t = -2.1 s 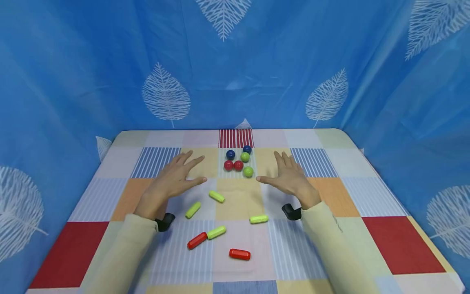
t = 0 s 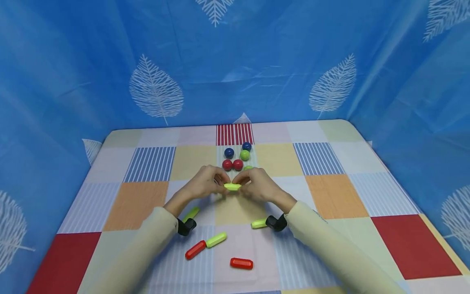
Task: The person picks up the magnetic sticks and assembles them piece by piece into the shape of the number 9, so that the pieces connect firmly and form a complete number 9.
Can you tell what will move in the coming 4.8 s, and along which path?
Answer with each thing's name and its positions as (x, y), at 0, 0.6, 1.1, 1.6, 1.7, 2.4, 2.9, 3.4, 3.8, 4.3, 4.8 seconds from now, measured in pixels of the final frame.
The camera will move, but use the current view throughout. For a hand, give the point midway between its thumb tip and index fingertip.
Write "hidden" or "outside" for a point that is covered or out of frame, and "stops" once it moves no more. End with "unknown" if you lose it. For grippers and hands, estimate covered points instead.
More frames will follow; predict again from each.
lime green magnetic ball: (248, 168) (248, 168) (248, 168) (249, 170) (249, 171) (256, 176) (251, 184) stops
left hand: (230, 190) (237, 189) (236, 189) (236, 189) (237, 189) (236, 189) (236, 188) (236, 186) (235, 185) (225, 154) (228, 163)
right hand: (238, 188) (243, 187) (246, 174) (251, 167) (250, 168) (256, 176) (251, 185) stops

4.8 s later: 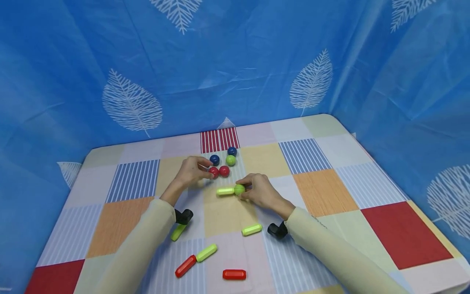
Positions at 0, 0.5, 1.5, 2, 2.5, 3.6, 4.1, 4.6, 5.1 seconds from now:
red magnetic ball: (214, 172) (211, 173) (205, 196) (210, 196) stops
left hand: (214, 171) (213, 173) (207, 196) (212, 196) (212, 195) (212, 195) (202, 197) (179, 227) (183, 231)

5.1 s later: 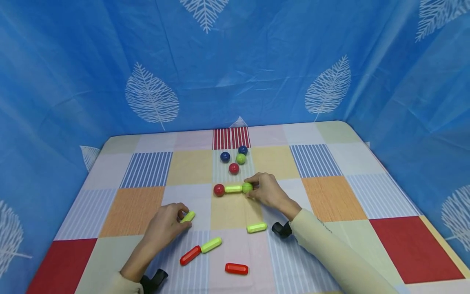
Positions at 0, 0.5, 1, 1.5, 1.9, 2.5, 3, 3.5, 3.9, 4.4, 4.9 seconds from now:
lime green magnetic stick: (187, 218) (198, 213) (211, 204) (213, 202) (214, 203) (217, 203) stops
left hand: (191, 222) (201, 216) (214, 207) (215, 201) (216, 200) (219, 201) (220, 204) (221, 204) (219, 204) (215, 172) (224, 148)

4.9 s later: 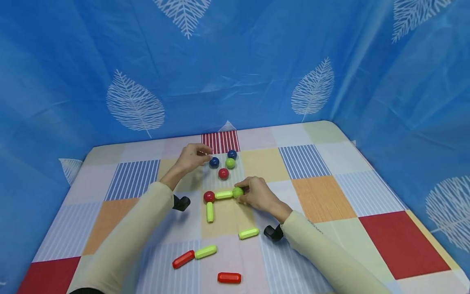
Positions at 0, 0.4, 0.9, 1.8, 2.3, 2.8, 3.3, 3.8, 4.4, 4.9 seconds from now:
dark blue magnetic ball: (214, 163) (214, 162) (215, 162) (204, 170) (190, 181) (185, 195) (195, 216) (199, 221) (201, 224) (201, 225)
left hand: (212, 154) (216, 159) (217, 160) (204, 168) (192, 180) (187, 195) (197, 216) (203, 221) (205, 226) (205, 226)
right hand: (237, 194) (237, 194) (237, 194) (237, 194) (237, 194) (237, 195) (238, 194) (237, 194) (237, 194) (220, 188)

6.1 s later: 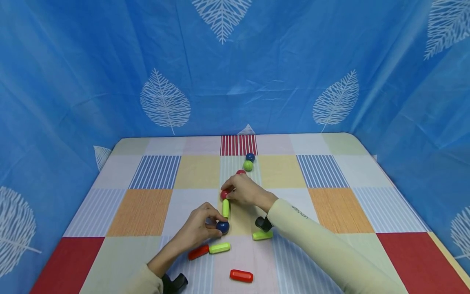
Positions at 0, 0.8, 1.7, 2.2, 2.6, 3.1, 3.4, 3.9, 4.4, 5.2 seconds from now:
left hand: (225, 230) (229, 227) (228, 227) (228, 228) (226, 222) (224, 190) (226, 193) stops
right hand: (225, 194) (239, 189) (248, 194) stops

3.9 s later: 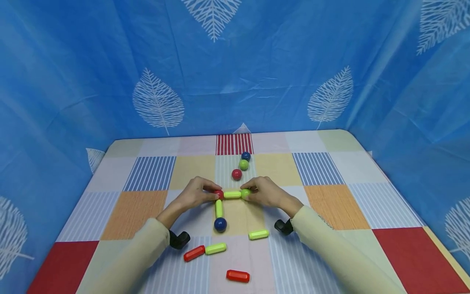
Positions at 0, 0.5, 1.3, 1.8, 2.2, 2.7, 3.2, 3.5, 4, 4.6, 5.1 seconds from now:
lime green magnetic stick: (258, 234) (258, 234) (258, 234) (258, 234) (258, 234) (259, 234) (257, 231) (252, 229) (238, 226) stops
right hand: (244, 194) (244, 193) (245, 192) (261, 203) (263, 224) (257, 237) (256, 234) (251, 232) (238, 228) stops

